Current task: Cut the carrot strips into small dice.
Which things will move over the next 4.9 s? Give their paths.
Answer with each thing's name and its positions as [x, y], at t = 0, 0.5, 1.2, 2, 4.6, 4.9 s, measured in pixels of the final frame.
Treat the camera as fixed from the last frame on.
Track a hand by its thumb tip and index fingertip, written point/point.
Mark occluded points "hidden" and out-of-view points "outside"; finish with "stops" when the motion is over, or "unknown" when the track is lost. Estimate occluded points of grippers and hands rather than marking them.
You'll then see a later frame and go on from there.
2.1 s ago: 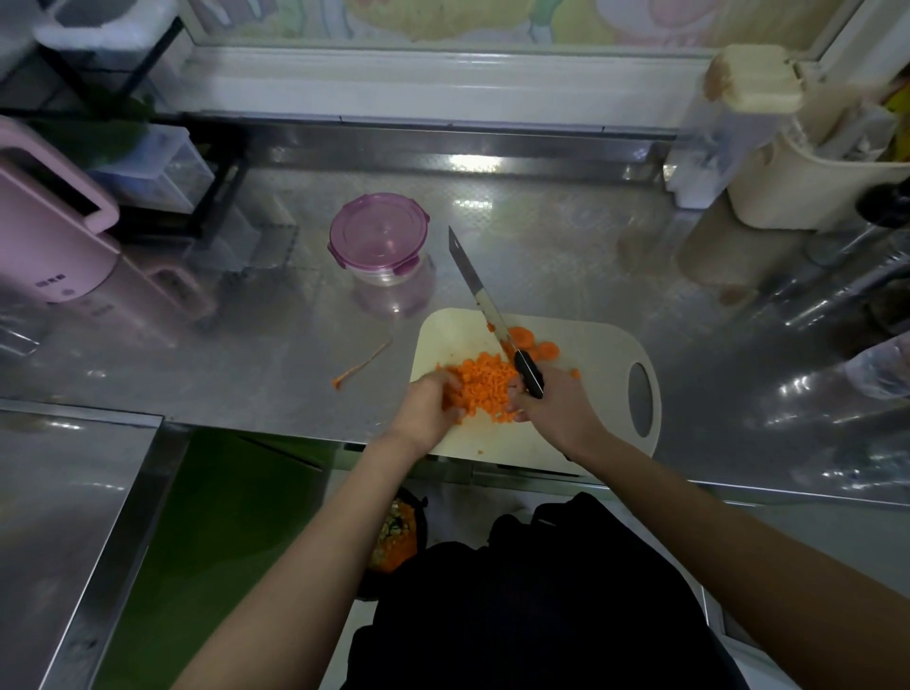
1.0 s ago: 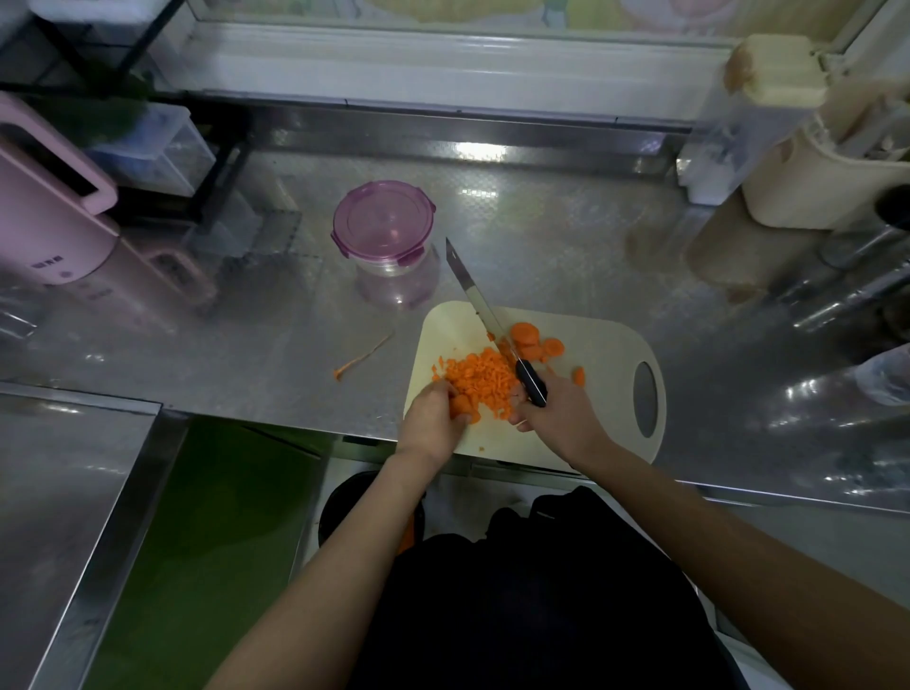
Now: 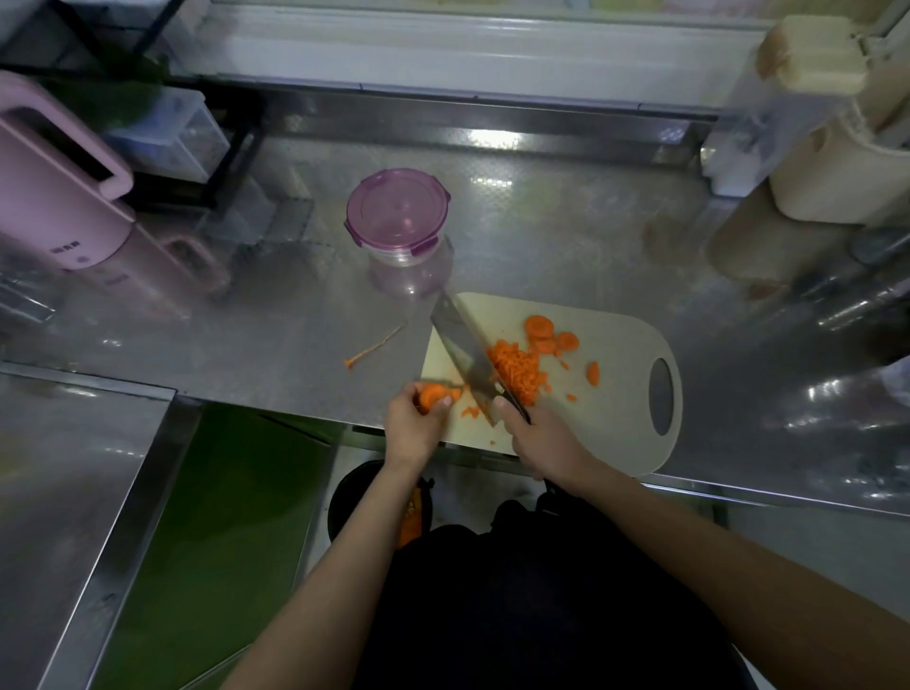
kitchen knife with black handle: [471, 359] [461, 374] [498, 344] [490, 349] [476, 345] [482, 337]
stack of carrot slices: [437, 396] [416, 388] [462, 381] [477, 388] stops
pile of diced carrot: [516, 371] [522, 367] [536, 360] [529, 357] stops
left hand: [448, 393]/[438, 388] [427, 383]/[419, 384] [473, 378]/[464, 377] [470, 393]/[460, 374] [478, 384]/[468, 379] [479, 381]/[466, 377]
right hand: [493, 397]/[515, 435] [486, 409]/[504, 446] [517, 385]/[537, 424] [508, 389]/[527, 424] [495, 373]/[498, 398] [513, 362]/[508, 386]

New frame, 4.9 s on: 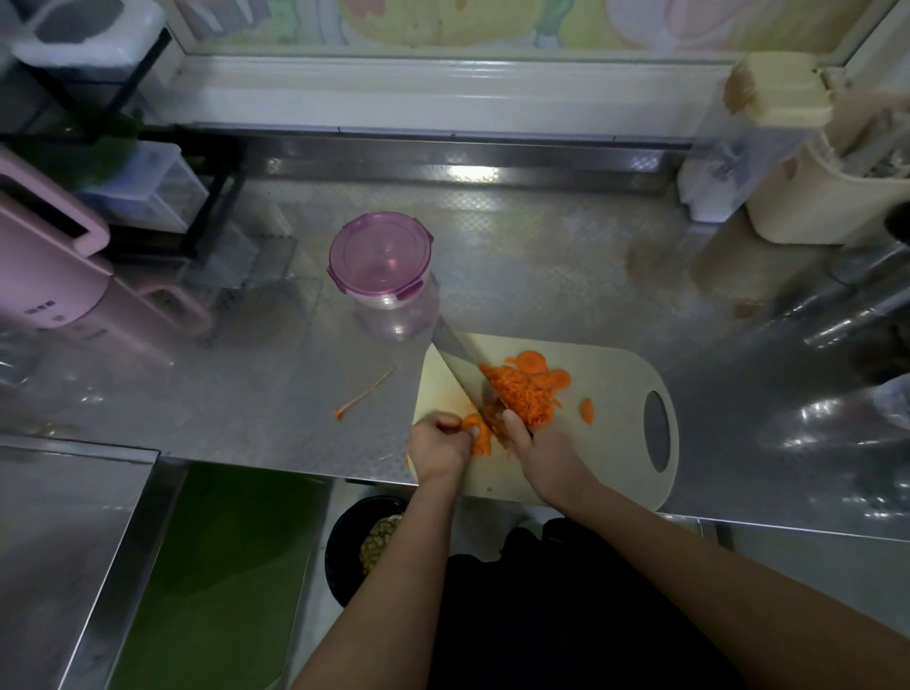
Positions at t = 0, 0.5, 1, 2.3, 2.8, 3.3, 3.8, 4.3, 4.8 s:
kitchen knife with black handle: [473, 381] [479, 399] [467, 395] [461, 406] [455, 394] [460, 384] [458, 393] stops
right hand: [506, 408]/[502, 429] [514, 429]/[527, 472] [525, 449]/[534, 396] [519, 459]/[523, 407] [475, 424]/[491, 457] [492, 413]/[514, 464] [492, 427]/[500, 455] [477, 428]/[486, 446] [482, 415]/[513, 467]

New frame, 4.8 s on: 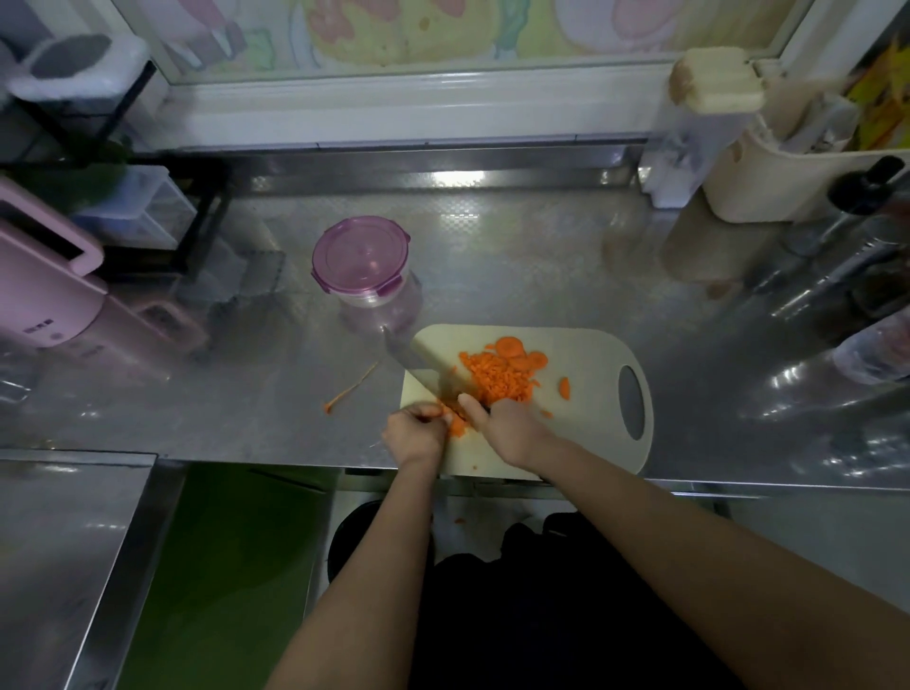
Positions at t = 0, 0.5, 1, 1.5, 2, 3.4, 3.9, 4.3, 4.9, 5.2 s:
kitchen knife with black handle: [434, 377] [449, 388] [440, 389] [431, 386] [432, 389] [428, 380] [440, 384] [432, 395] [429, 386] [448, 353]
left hand: [449, 414]/[443, 411] [448, 413]/[442, 414] [444, 418]/[445, 414] [443, 416]/[437, 414] [440, 420]/[435, 417] [440, 415]/[433, 417] [443, 422]/[442, 428] [438, 425]/[437, 430] [438, 424]/[435, 424] [432, 418]/[436, 411]
right hand: [462, 394]/[493, 440] [476, 403]/[500, 453] [470, 425]/[477, 457] [501, 449]/[504, 388] [460, 417]/[484, 448] [455, 397]/[473, 431] [468, 400]/[497, 448] [463, 418]/[484, 454] [462, 412]/[471, 450] [482, 378]/[500, 426]

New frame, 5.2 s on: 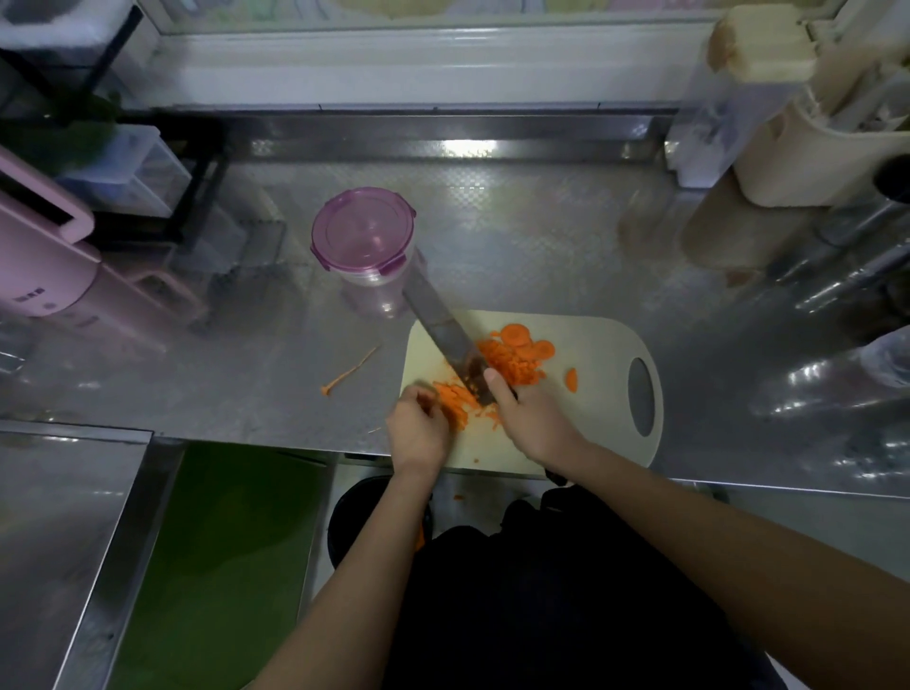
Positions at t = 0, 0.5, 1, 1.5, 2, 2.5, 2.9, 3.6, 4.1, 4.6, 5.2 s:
kitchen knife with black handle: [452, 341] [508, 320] [486, 342] [516, 361] [531, 364] [517, 322] [499, 338] [473, 357] [467, 361] [471, 349] [467, 365]
stack of carrot slices: [452, 404] [476, 384] [471, 386] [478, 396] [478, 396] [485, 378] [475, 387] [475, 394] [478, 393] [472, 391] [470, 395]
left hand: [433, 406]/[437, 399] [482, 391]/[468, 366] [469, 391]/[466, 371] [481, 333]/[462, 312] [471, 317]/[476, 315] [480, 365]/[471, 357] [480, 399]/[459, 368] [473, 395]/[464, 378] [469, 404]/[465, 391] [475, 403]/[461, 367] [465, 403]/[455, 384]
right hand: [486, 369]/[503, 420] [535, 346]/[560, 402] [518, 378]/[538, 375] [544, 387]/[561, 367] [565, 392]/[581, 380] [544, 359]/[586, 382] [525, 374]/[540, 407] [502, 386]/[519, 428] [493, 391]/[510, 419] [502, 382]/[508, 417] [496, 402]/[521, 437]

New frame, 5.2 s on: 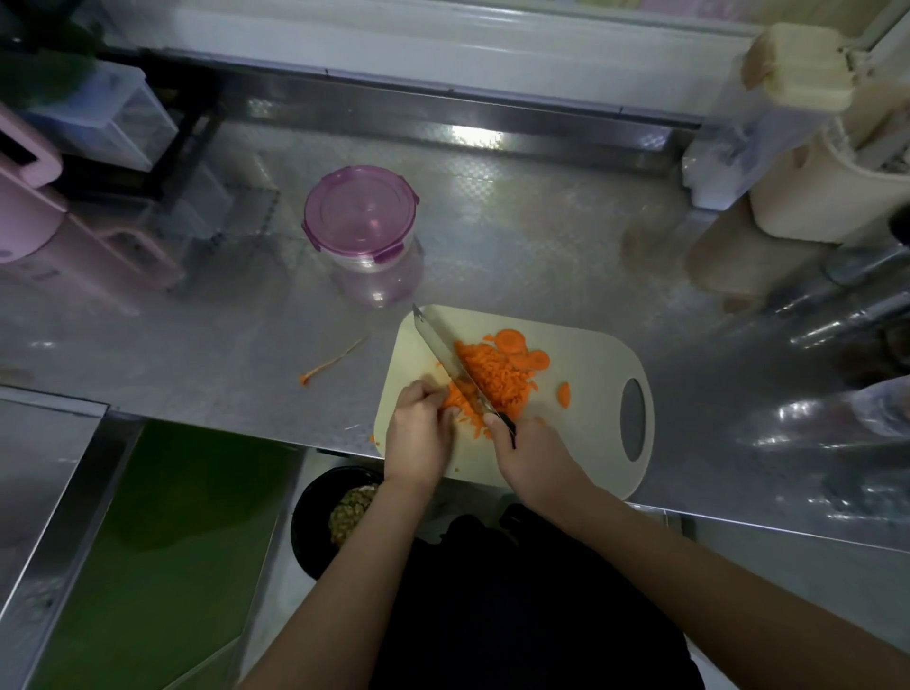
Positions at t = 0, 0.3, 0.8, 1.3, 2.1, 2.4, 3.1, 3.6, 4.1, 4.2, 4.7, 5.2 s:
kitchen knife with black handle: [458, 370] [454, 374] [458, 358] [453, 372] [441, 366] [453, 365] [438, 379] [437, 369] [439, 374] [434, 376] [427, 382] [431, 375]
stack of carrot slices: [458, 401] [459, 400] [453, 399] [454, 405] [453, 402] [449, 402] [445, 406] [446, 406] [443, 406] stops
left hand: [451, 408]/[443, 386] [448, 407]/[444, 389] [453, 405]/[441, 375] [444, 403]/[439, 388] [445, 401]/[439, 389] [448, 404]/[437, 386] [431, 407]/[435, 399] [434, 407]/[438, 397] [434, 408]/[427, 380] [432, 409]/[428, 396] [423, 407]/[428, 407] [425, 412]/[430, 408]
right hand: [485, 412]/[507, 452] [474, 412]/[491, 448] [490, 393]/[505, 443] [483, 412]/[508, 456] [472, 404]/[489, 442] [487, 392]/[486, 418] [462, 421]/[487, 464] [466, 413]/[488, 454] [472, 415]/[491, 461] [469, 419]/[489, 465] [454, 418]/[481, 457] [462, 415]/[485, 458]

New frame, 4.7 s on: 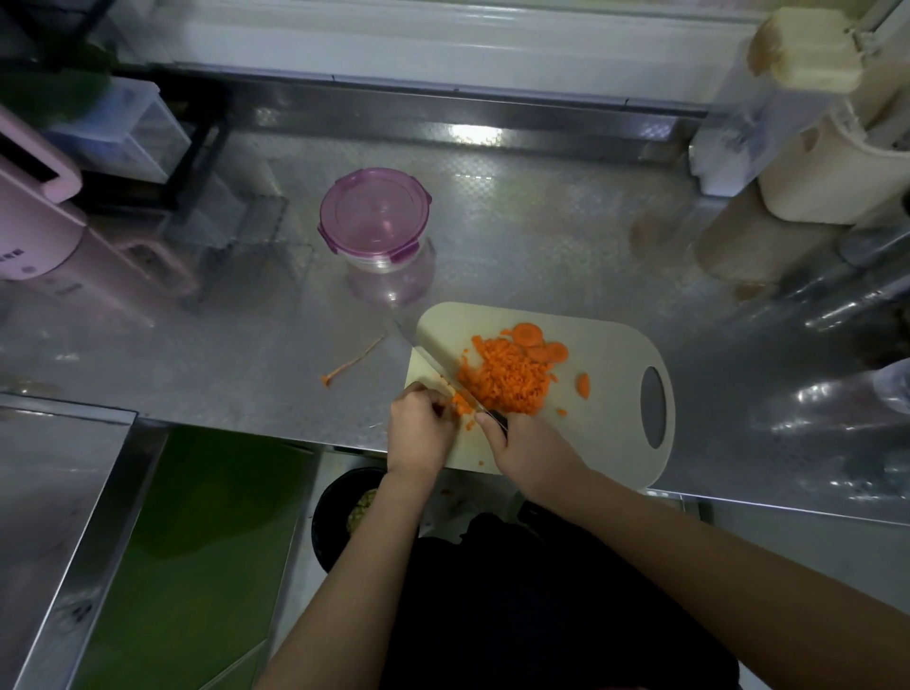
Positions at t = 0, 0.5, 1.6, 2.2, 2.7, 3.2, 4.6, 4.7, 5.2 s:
kitchen knife with black handle: [449, 377] [453, 371] [445, 374] [555, 287] [594, 303] [586, 305] [535, 294] [533, 304] [523, 278]
bunch of round carrot slices: [536, 343] [536, 343] [536, 343] [536, 343] [545, 348] [544, 346] [510, 384] [495, 386] [448, 382]
left hand: [445, 403]/[449, 403] [447, 408]/[452, 404] [444, 411]/[448, 416] [455, 356]/[461, 335] [547, 355]/[537, 318] [539, 352]/[534, 320] [537, 378]/[535, 385] [516, 377]/[515, 384] [466, 371]/[464, 385]
right hand: [477, 412]/[507, 449] [486, 408]/[511, 450] [472, 408]/[483, 433] [572, 351]/[582, 386] [584, 374]/[604, 372] [582, 380]/[596, 375] [533, 375]/[541, 375] [535, 376]/[548, 378] [536, 346]/[547, 333]

